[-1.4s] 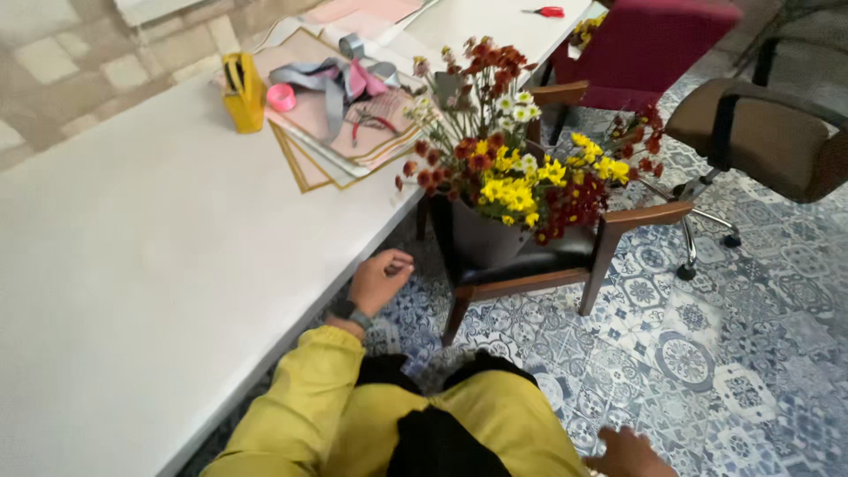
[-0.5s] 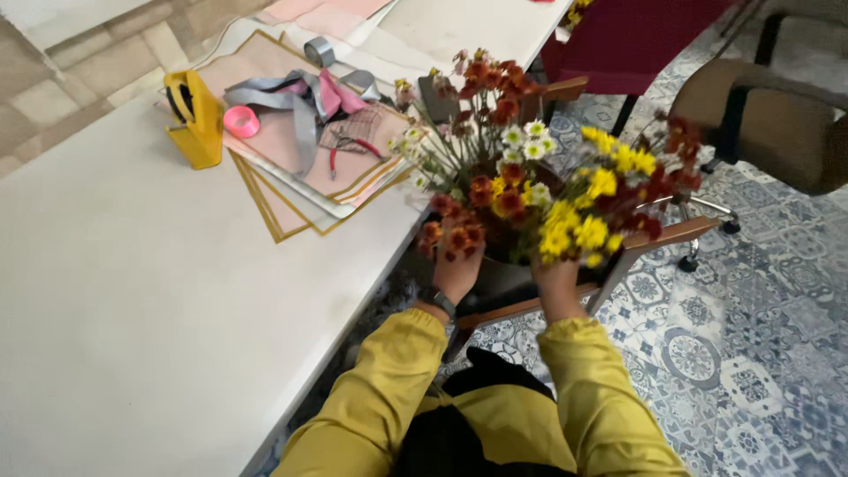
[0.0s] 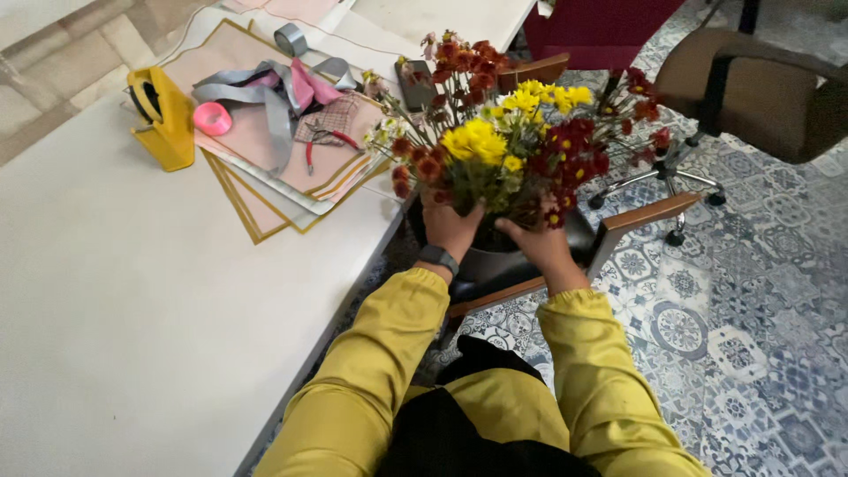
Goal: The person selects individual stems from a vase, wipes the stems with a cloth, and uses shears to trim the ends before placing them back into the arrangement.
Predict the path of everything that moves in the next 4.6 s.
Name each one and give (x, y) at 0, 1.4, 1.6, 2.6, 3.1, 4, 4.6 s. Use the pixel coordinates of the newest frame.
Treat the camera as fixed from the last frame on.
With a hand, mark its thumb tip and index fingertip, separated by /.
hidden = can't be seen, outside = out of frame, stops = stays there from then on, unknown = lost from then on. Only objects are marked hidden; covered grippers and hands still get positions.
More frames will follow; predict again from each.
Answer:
dark red chrysanthemum stem: (563, 162) (526, 191) (501, 180) (438, 165) (468, 192) (468, 155) (373, 161)
left hand: (485, 192)/(464, 226) (407, 203)/(403, 200) (444, 247)/(434, 241) (439, 195)/(437, 182) (477, 217)/(469, 198) (498, 180)/(469, 210) (446, 172)/(418, 156)
right hand: (497, 222)/(528, 189) (478, 202)/(528, 193) (467, 206)/(503, 188) (520, 229)/(577, 232) (464, 218)/(470, 216) (498, 200)/(514, 172) (449, 202)/(448, 187)

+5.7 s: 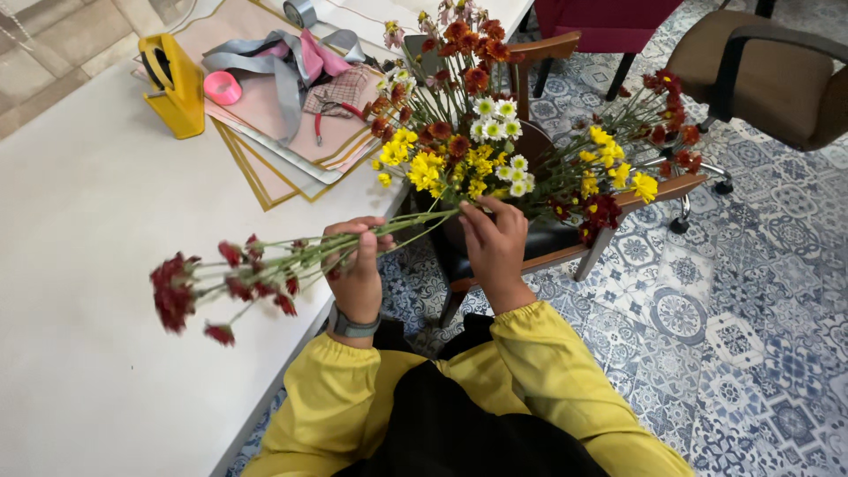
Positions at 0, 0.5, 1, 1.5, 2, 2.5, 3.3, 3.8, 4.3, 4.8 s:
dark red chrysanthemum stem: (338, 244) (341, 269) (335, 254) (144, 320) outside outside outside outside outside outside
pink plaid cloth: (338, 91) (338, 91) (338, 91) (338, 91) (348, 87) (367, 52) outside outside outside outside
left hand: (368, 232)/(364, 232) (365, 258)/(366, 257) (353, 242)/(355, 241) (83, 343)/(90, 338) outside outside outside outside outside outside
right hand: (463, 217)/(464, 201) (469, 229)/(499, 198) (463, 233)/(472, 205) (359, 252)/(351, 244) (363, 84)/(390, 74) (353, 47)/(348, 43) outside outside/(29, 329) outside outside/(50, 338)

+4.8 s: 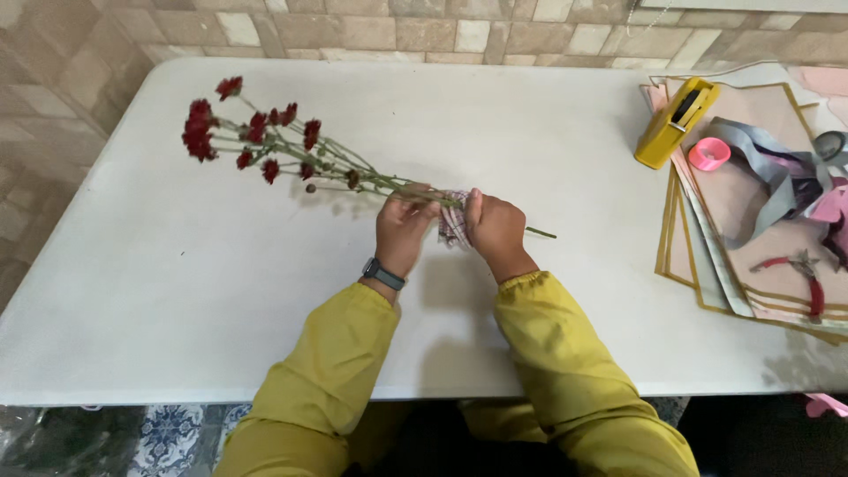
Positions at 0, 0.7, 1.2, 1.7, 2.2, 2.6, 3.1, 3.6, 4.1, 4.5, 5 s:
dark red chrysanthemum stem: (364, 176) (341, 155) (334, 143) (310, 143) (295, 145) (315, 129) (411, 143) (491, 165) (512, 163) (503, 154) (489, 149)
pink plaid cloth: (454, 219) (444, 224) (438, 230) (436, 237) (427, 243) (419, 262) (465, 211) (474, 201) (498, 201) (483, 206) (474, 213)
left hand: (439, 204)/(427, 185) (429, 197)/(423, 187) (422, 196)/(408, 179) (396, 185)/(390, 179) (368, 177)/(359, 177) (373, 180)/(363, 169) (428, 202)/(422, 184) (490, 254)/(482, 231) (498, 269)/(493, 262) (495, 265)/(488, 257) (482, 259)/(477, 252)
right hand: (473, 194)/(476, 220) (465, 196)/(461, 221) (452, 205)/(455, 224) (450, 209)/(453, 231) (433, 221)/(437, 229) (424, 229)/(411, 237) (501, 189)/(468, 185) (494, 206)/(475, 197) (513, 188)/(498, 188) (501, 195)/(488, 194) (490, 199)/(477, 195)

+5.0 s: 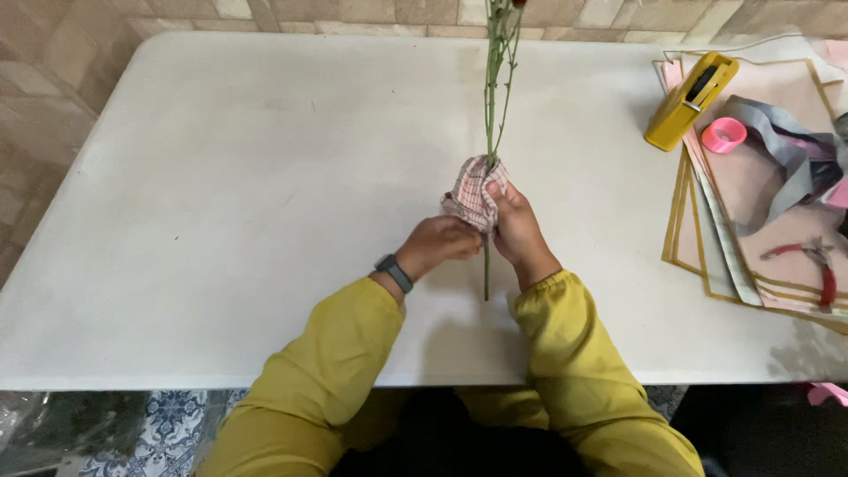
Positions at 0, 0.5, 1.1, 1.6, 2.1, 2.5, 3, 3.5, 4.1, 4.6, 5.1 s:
dark red chrysanthemum stem: (492, 126) (402, 155) (366, 123) (350, 108) (346, 112) (333, 108) (340, 107) (381, 119) (448, 133) (501, 151) (517, 138)
pink plaid cloth: (474, 192) (436, 230) (430, 237) (422, 241) (425, 250) (421, 264) (454, 229) (425, 244) (479, 192) (486, 193) (495, 188)
left hand: (482, 240)/(477, 233) (425, 178)/(426, 169) (402, 171)/(398, 157) (390, 164)/(376, 142) (384, 161)/(377, 141) (371, 157)/(364, 142) (374, 157)/(368, 145) (405, 169)/(404, 157) (449, 200)/(449, 179) (497, 245)/(496, 224) (502, 265)/(502, 259)
right hand: (491, 178)/(478, 174) (440, 227)/(428, 220) (422, 226)/(414, 211) (416, 230)/(412, 217) (422, 231)/(414, 224) (415, 253)/(410, 243) (467, 220)/(455, 222) (414, 230)/(408, 219) (499, 195)/(489, 176) (499, 193)/(487, 191) (520, 177)/(501, 171)

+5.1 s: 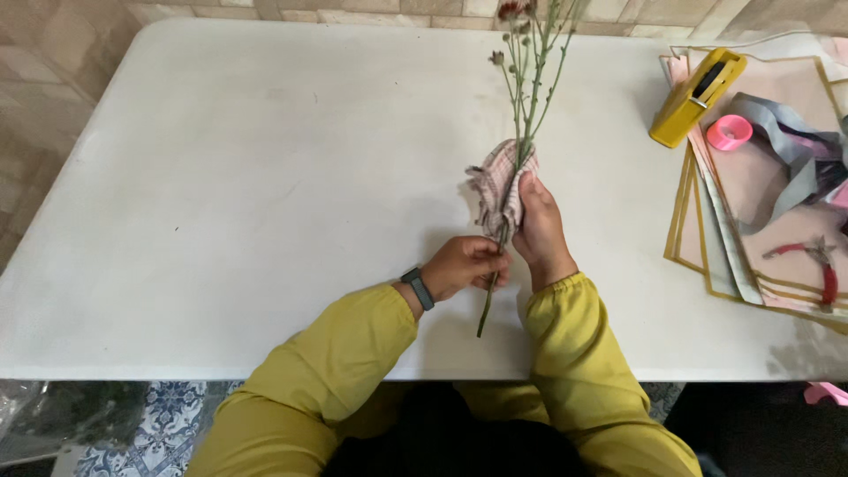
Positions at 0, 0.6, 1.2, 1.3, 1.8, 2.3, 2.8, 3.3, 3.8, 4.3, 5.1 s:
dark red chrysanthemum stem: (525, 133) (472, 148) (365, 132) (412, 130) (434, 119) (480, 43) (453, 62) (449, 82) (458, 113) (571, 118) (362, 76)
pink plaid cloth: (501, 183) (472, 211) (441, 235) (446, 231) (468, 239) (492, 212) (499, 227) (500, 231) (527, 243) (527, 243) (533, 221)
red-handled shears: (812, 256) (812, 256) (812, 256) (812, 256) (812, 256) (812, 256) (812, 256) (812, 256) (812, 256) (818, 252) (581, 162)
left hand: (507, 260)/(507, 255) (448, 189)/(454, 186) (399, 160)/(396, 142) (442, 185)/(438, 163) (462, 182)/(455, 157) (504, 123)/(496, 88) (480, 118)/(468, 87) (497, 140)/(477, 115) (553, 191)/(522, 159) (656, 204)/(627, 169) (457, 139)/(422, 105)
right hand: (527, 172)/(508, 166) (481, 195)/(463, 197) (441, 224)/(439, 213) (446, 224)/(438, 208) (468, 242)/(468, 222) (504, 202)/(499, 187) (507, 225)/(517, 206) (527, 232)/(533, 208) (597, 226)/(592, 225) (749, 234)/(771, 252) (553, 207)/(558, 213)

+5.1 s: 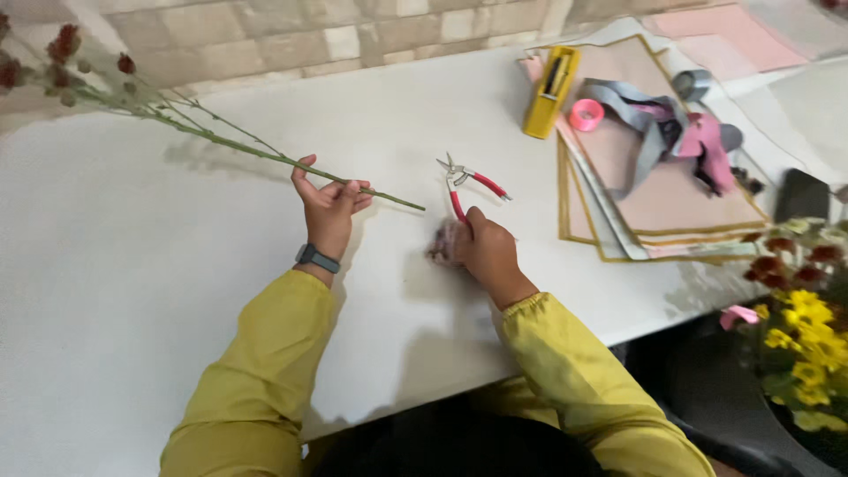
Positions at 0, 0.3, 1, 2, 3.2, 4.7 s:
dark red chrysanthemum stem: (238, 146) (191, 177) (169, 183) (183, 183) (149, 190) (148, 181)
pink plaid cloth: (448, 244) (491, 254) stops
red-handled shears: (466, 184) (385, 208) (359, 224) (382, 232) (343, 268) (347, 269)
left hand: (353, 183)/(310, 159) (313, 215)/(270, 193) (297, 211)/(251, 191) (294, 210)/(239, 189) (307, 219)/(240, 184) (310, 219)/(254, 184)
right hand: (461, 227)/(468, 231) (400, 239)/(406, 237) (370, 245)/(389, 205) (378, 246)/(386, 228) (359, 277)/(335, 256) (364, 278)/(340, 259)

